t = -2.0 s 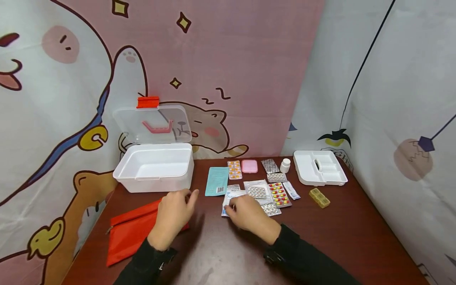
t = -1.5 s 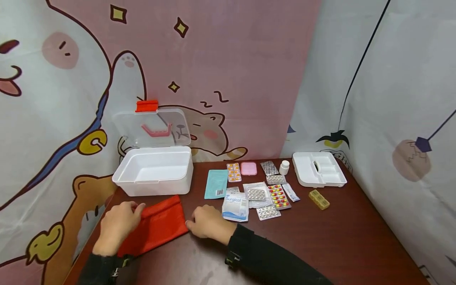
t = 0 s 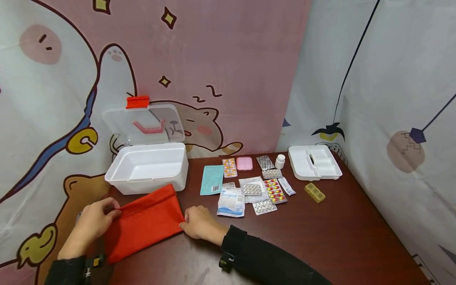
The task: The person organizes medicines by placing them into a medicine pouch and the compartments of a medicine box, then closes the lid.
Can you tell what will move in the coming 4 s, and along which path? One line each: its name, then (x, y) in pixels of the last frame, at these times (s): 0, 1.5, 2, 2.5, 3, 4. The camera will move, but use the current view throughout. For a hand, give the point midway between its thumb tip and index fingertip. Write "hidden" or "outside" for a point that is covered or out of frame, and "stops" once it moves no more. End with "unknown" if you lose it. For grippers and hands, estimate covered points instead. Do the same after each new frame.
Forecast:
red zipper pouch: (145, 223) (184, 203) (180, 188) (184, 193) stops
left hand: (120, 212) (173, 195) (178, 182) (183, 182) (185, 189) (175, 187)
right hand: (186, 227) (219, 186) (206, 179) (190, 193) (189, 202) (205, 204)

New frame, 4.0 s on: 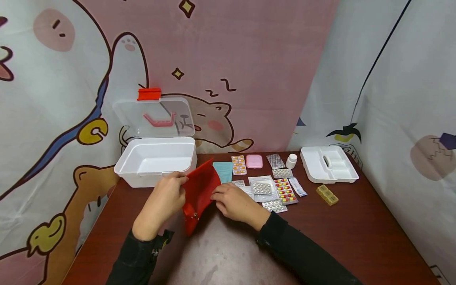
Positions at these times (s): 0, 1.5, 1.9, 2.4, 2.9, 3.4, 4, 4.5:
teal packet: (223, 172) (223, 172) (221, 177) (228, 170) (225, 169) (207, 183) (199, 189) (199, 194)
right hand: (214, 202) (233, 176) (232, 173) (235, 165) (236, 163) (217, 175) (203, 180) (201, 183)

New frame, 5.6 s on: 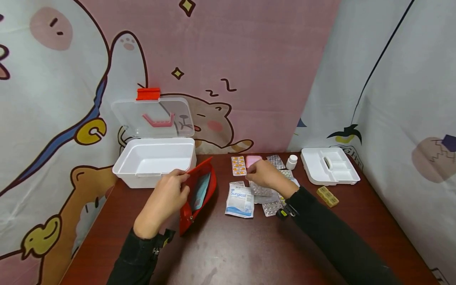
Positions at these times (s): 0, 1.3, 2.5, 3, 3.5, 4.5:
teal packet: (202, 192) (201, 192) (199, 202) (200, 203) (200, 201) (203, 192)
silver blister pack of white pills: (261, 190) (249, 181) (200, 191) (197, 196) stops
right hand: (249, 177) (249, 177) (201, 183) (198, 186) (201, 185) (241, 179)

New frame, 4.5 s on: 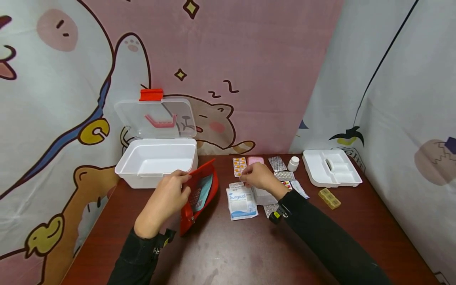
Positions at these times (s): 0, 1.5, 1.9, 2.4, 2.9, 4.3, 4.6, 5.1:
white and blue surgical packet: (242, 203) (236, 193) (219, 187) (205, 192) stops
right hand: (242, 180) (239, 181) (226, 176) (211, 181) (206, 181) (228, 174) (240, 182) (239, 193)

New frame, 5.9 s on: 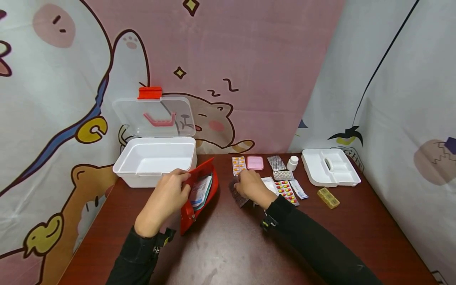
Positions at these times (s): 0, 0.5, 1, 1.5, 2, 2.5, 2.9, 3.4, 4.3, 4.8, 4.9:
white and blue surgical packet: (202, 191) (202, 191) (199, 195) (197, 200) (201, 201) (203, 201) (204, 198) stops
silver foil blister pack: (237, 192) (228, 182) (215, 184) (205, 187) (203, 189) (202, 191) hidden hidden hidden hidden hidden
right hand: (240, 186) (231, 174) (217, 176) (209, 177) (208, 176) (205, 181) (206, 180) (211, 176) (244, 165) (239, 167) (238, 168)

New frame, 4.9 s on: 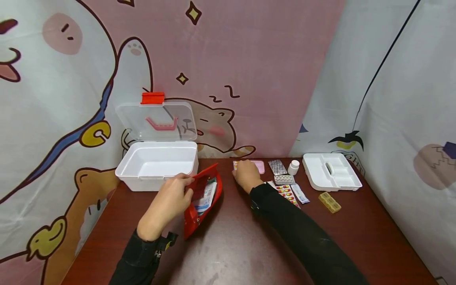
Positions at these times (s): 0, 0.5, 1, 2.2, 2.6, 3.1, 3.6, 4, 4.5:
white and blue surgical packet: (205, 199) (205, 199) (205, 199) (204, 200) (201, 209) (201, 207) (201, 205) (202, 204) (205, 200)
blister pack of orange pills: (235, 168) (232, 170) (232, 173) (219, 185) (205, 192) (198, 201) hidden hidden hidden
right hand: (239, 172) (238, 174) (237, 177) (222, 181) (207, 186) (199, 195) (199, 199) (207, 194) (244, 186)

